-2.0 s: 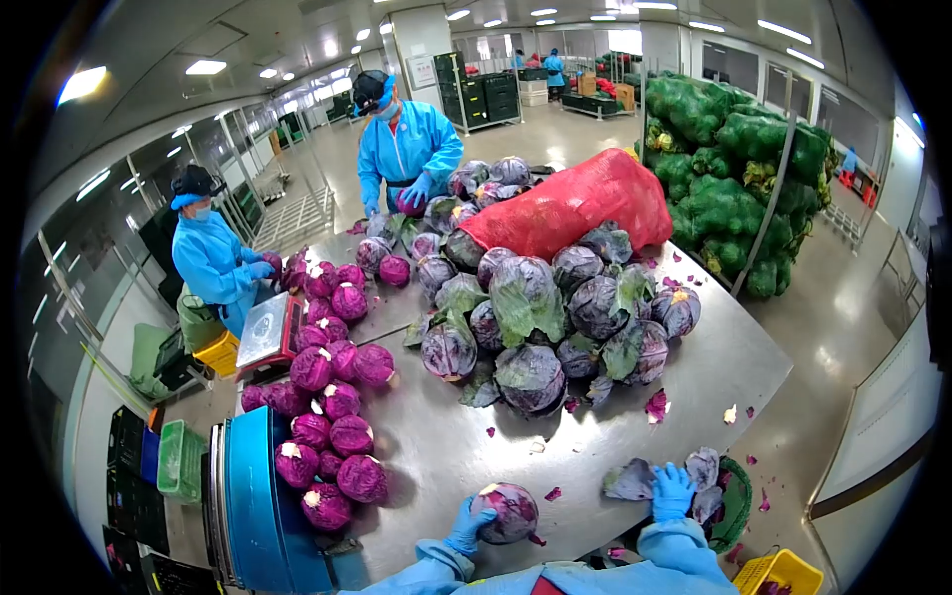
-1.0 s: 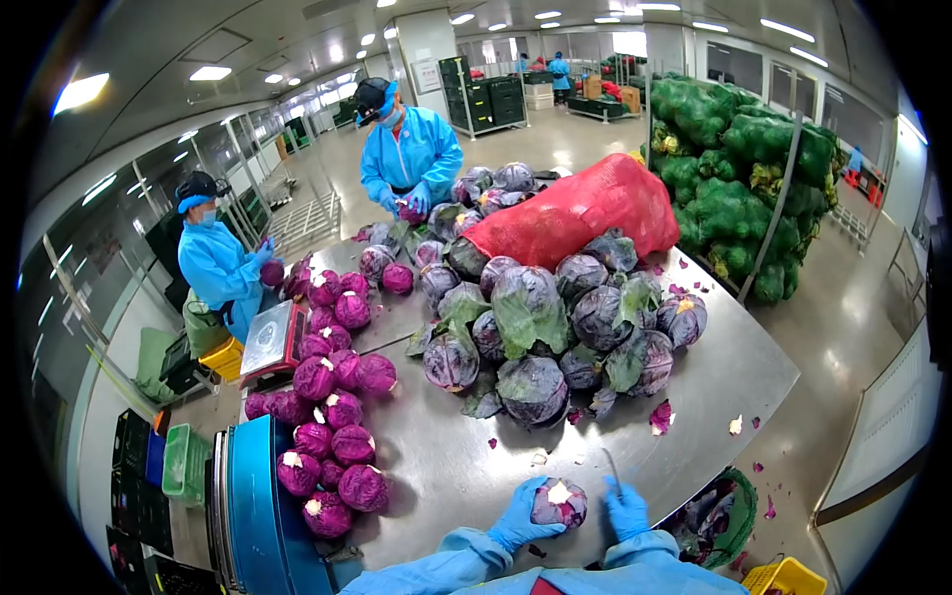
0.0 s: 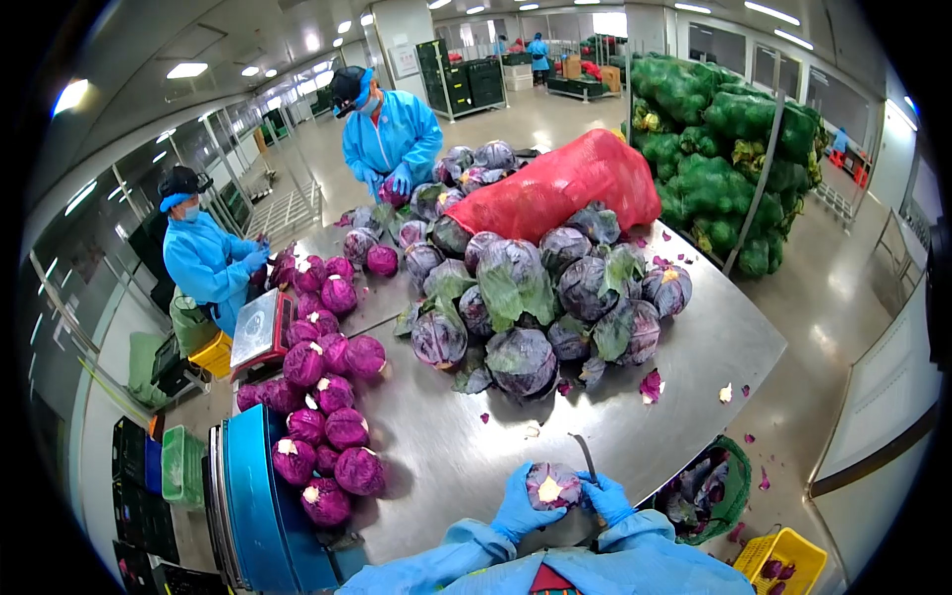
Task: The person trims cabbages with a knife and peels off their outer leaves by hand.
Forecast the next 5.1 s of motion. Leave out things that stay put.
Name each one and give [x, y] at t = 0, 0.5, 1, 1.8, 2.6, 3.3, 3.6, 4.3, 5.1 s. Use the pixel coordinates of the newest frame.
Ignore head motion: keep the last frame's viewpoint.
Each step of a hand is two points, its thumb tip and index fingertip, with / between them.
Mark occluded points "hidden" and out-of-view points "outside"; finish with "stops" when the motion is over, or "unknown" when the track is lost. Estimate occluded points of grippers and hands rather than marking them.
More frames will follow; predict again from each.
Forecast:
red cabbage: [552, 488] [572, 464] [583, 476] [582, 453] [555, 464] [582, 462] [583, 461] [594, 469] [578, 468]
curved knife with wooden handle: [589, 461] [621, 470] [607, 450] hidden hidden [607, 454] [610, 449] [616, 438] hidden
large purple cabbage leaf: hidden hidden hidden hidden [578, 458] [696, 514] stops
left hand: [562, 511]/[530, 467] [584, 488]/[554, 441] [588, 501]/[574, 444] [600, 475]/[572, 428] [563, 461]/[553, 426] [598, 487]/[576, 431] [596, 487]/[570, 436] [604, 495]/[586, 444] [575, 495]/[572, 440]
right hand: [581, 483]/[578, 477] [611, 489]/[607, 478] [605, 467]/[608, 458] [596, 453]/[600, 437] [620, 448]/[617, 450] [603, 475]/[603, 463] [597, 468]/[605, 447] [614, 443]/[611, 455] [587, 468]/[592, 441]

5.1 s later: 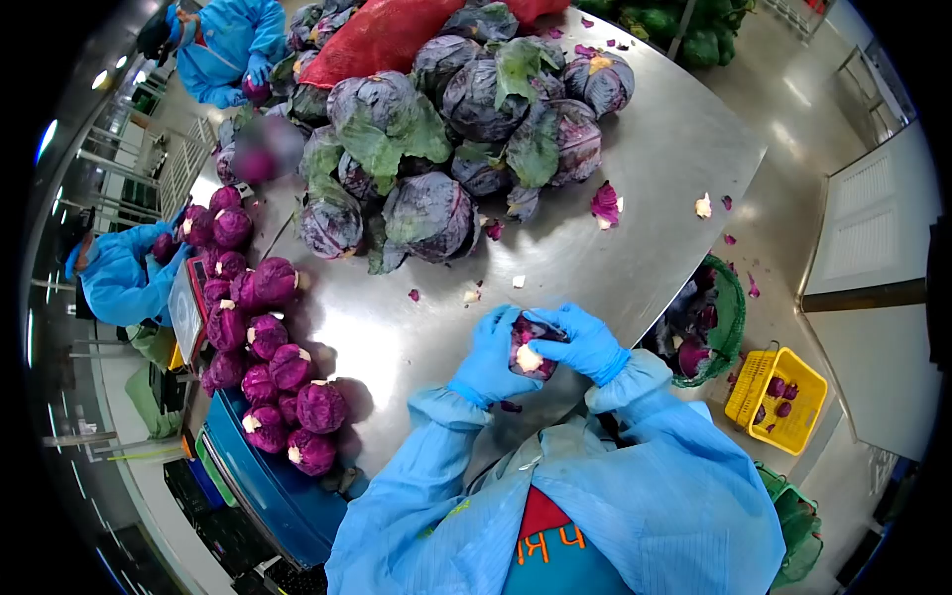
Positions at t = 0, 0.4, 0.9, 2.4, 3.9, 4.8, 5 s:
red cabbage: [531, 347] [518, 360] [492, 367] [527, 377] [526, 332] stops
curved knife with wooden handle: hidden hidden [510, 308] [584, 310] [516, 303] stops
left hand: [537, 381]/[514, 309] [516, 395]/[513, 337] [491, 400]/[464, 342] [510, 380]/[508, 345] [543, 354]/[527, 312] [540, 350]/[523, 316] [542, 355]/[530, 311]
right hand: [541, 348]/[540, 307] [610, 289]/[615, 285] [496, 338]/[499, 326] [565, 326]/[562, 329] [533, 337]/[535, 319] [544, 337]/[540, 312] [543, 337]/[539, 311]

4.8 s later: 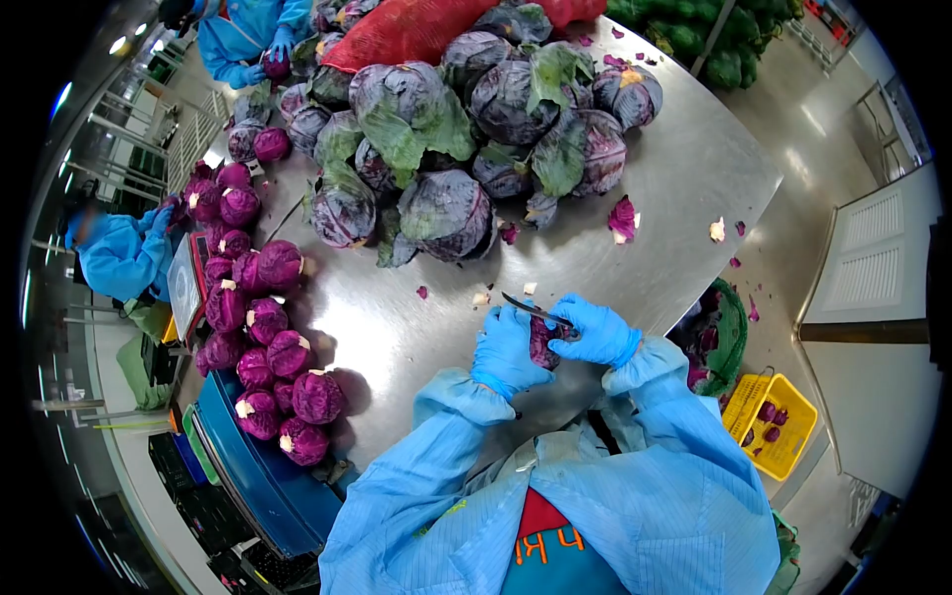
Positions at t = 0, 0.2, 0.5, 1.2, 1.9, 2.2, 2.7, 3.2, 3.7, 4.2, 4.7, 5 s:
red cabbage: [537, 341] [538, 341] [538, 342] [538, 339] [539, 337] [535, 333] [531, 340] [535, 332] [539, 343] [432, 381] [501, 360] [520, 349]
curved knife with wooden handle: [538, 312] [535, 315] [532, 318] [532, 322] [529, 342] [545, 336] [598, 340] [672, 323] [613, 349] [497, 339] [680, 324] [566, 329]
small gray-purple leaf piece: hidden hidden hidden hidden hidden hidden [578, 339] [639, 325] [650, 315] [650, 315] hidden hidden
left hand: [549, 361]/[535, 324] [550, 365]/[542, 321] [551, 367]/[541, 323] [550, 365]/[536, 320] [549, 370]/[533, 309] [549, 366]/[526, 304] [535, 385]/[510, 303] [547, 368]/[518, 291] [552, 379]/[517, 313] [431, 394]/[400, 367] [527, 384]/[477, 340] [542, 376]/[499, 322]
right hand: [555, 348]/[553, 323] [554, 348]/[551, 322] [556, 347]/[551, 325] [557, 338]/[548, 325] [555, 343]/[547, 335] [569, 342]/[565, 332] [593, 356]/[597, 346] [654, 342]/[656, 331] [595, 355]/[588, 343] [479, 351]/[471, 329] [675, 305]/[680, 297] [575, 346]/[579, 355]

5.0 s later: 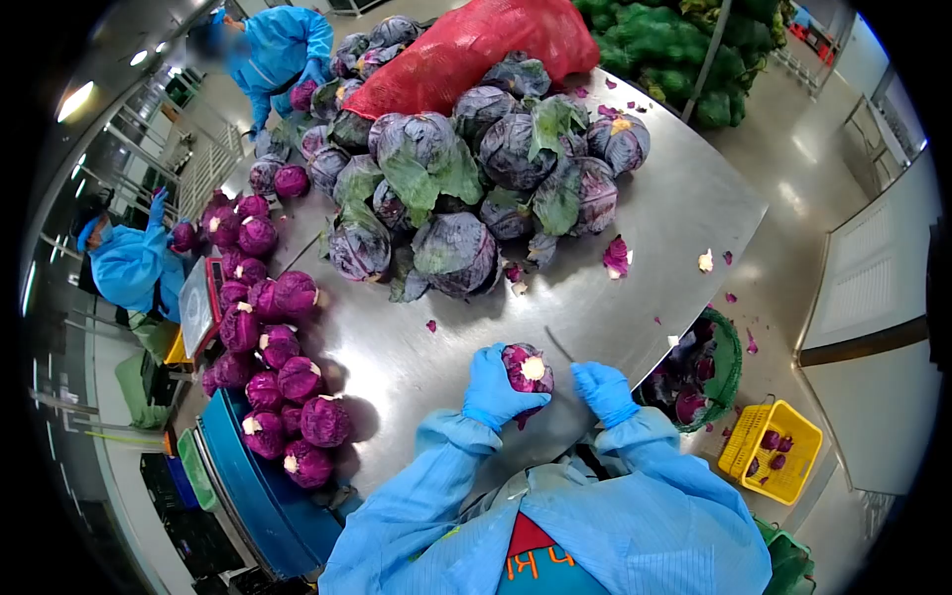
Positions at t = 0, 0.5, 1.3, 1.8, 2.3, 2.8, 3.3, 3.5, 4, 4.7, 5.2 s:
red cabbage: [524, 372] [533, 372] [520, 383] [491, 394] [495, 399] [480, 402] [481, 398] [488, 397] [484, 402] [476, 395] [497, 380]
curved knife with wooden handle: [565, 354] [532, 356] [553, 333] [533, 351] [512, 370] [583, 313] [476, 374] hidden hidden hidden [658, 345]
purple leaf piece with white base: hidden hidden [546, 350] [621, 319] [621, 319] [621, 319] [621, 319] [621, 319] [621, 319] [604, 319] [662, 279]
dark purple cabbage leaf: hidden hidden hidden hidden hidden hidden hidden hidden [520, 358] [571, 349] [689, 367]
left hand: [544, 397]/[504, 348] [558, 392]/[507, 350] [541, 414]/[491, 361] [499, 428]/[469, 364] [507, 411]/[477, 365] [478, 413]/[468, 370] [490, 407]/[496, 365] [487, 411]/[490, 367] [493, 432]/[463, 376] [468, 384]/[463, 374] [514, 412]/[471, 348]
right hand: [574, 369]/[578, 379] [544, 365]/[554, 375] [541, 352]/[538, 353] [540, 355]/[552, 330] [512, 387]/[510, 372] [578, 339]/[583, 333] [496, 387]/[480, 371] [516, 359]/[513, 349] [493, 411]/[508, 363] [598, 321]/[606, 299] [662, 337]/[671, 321]

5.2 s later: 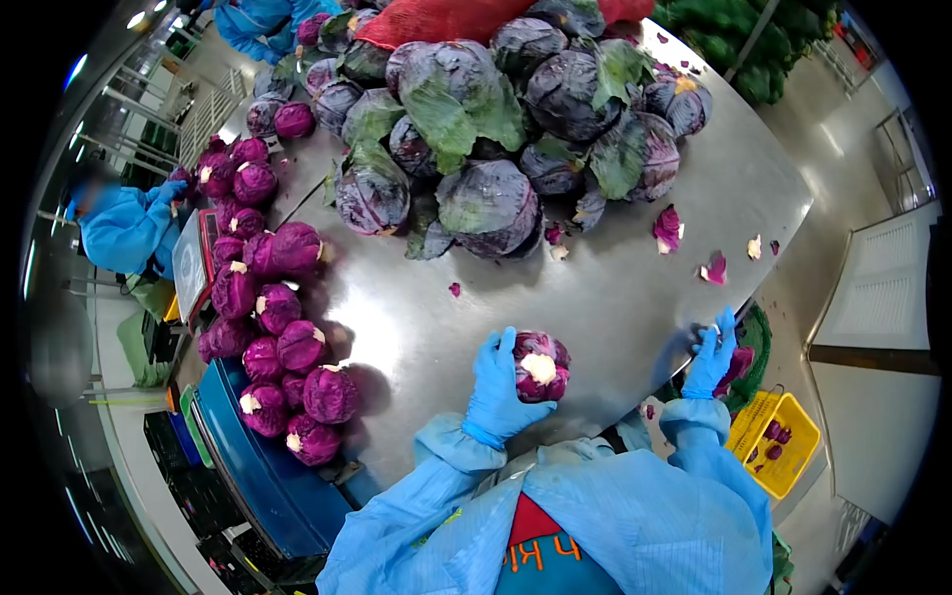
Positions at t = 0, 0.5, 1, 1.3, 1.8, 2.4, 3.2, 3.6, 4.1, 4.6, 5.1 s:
red cabbage: [535, 367] [539, 361] [538, 352] [539, 357] [551, 361] [510, 373] [537, 356] [527, 353] [529, 354] [527, 373] [531, 370]
curved knife with wooden handle: [705, 336] [556, 357] [536, 334] [554, 333] [542, 306] [711, 305] [605, 300] [576, 300] [537, 300] [543, 316] [548, 332]
crinkled magenta cabbage leaf: hidden hidden hidden hidden hidden hidden hidden hidden [578, 357] [641, 277] [641, 277]
left hand: [551, 404]/[508, 329] [562, 392]/[512, 328] [561, 380]/[513, 324] [562, 381]/[514, 324] [573, 387]/[527, 328] [531, 409]/[475, 348] [563, 394]/[503, 334] [525, 400]/[502, 314] [547, 365]/[495, 314] [535, 412]/[498, 339] [550, 404]/[508, 334]
right hand: [711, 328]/[721, 311] [566, 369]/[579, 377] [550, 343]/[570, 354] [560, 344]/[568, 349] [561, 341]/[557, 325] [709, 328]/[721, 303] [613, 330]/[619, 324] [563, 325]/[568, 300] [551, 324]/[553, 315] [597, 338]/[603, 310] [563, 358]/[565, 351]

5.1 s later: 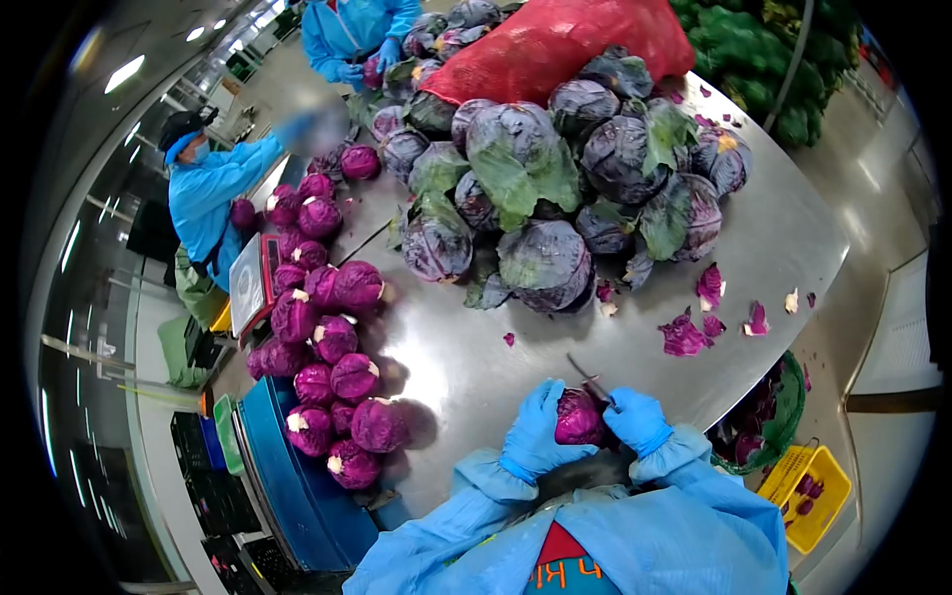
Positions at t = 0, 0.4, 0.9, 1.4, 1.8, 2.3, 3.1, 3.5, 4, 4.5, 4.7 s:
red cabbage: [574, 418] [521, 418] [531, 416] [585, 416] [571, 415] [578, 408] [578, 408] [581, 410] [542, 422] [547, 441] [547, 438]
curved knife with wooden handle: [593, 384] [704, 349] [662, 364] [629, 405] [599, 361] [591, 409] [601, 403] [578, 360] [717, 339] [565, 396] [553, 400]
left hand: [590, 449]/[557, 383] [524, 443]/[496, 388] [513, 404]/[523, 394] [577, 406]/[576, 376] [590, 441]/[546, 390] [598, 436]/[555, 379] [603, 434]/[549, 379] [608, 434]/[565, 378] [560, 449]/[511, 396] [563, 474]/[517, 411] [561, 471]/[517, 407]
right hand: [605, 409]/[608, 402] [712, 381]/[715, 355] [646, 367]/[641, 352] [616, 423]/[617, 402] [599, 383]/[605, 379] [599, 424]/[612, 431] [596, 411]/[601, 412] [597, 392]/[599, 382] [717, 360]/[726, 342] [562, 432]/[561, 415] [563, 429]/[560, 414]

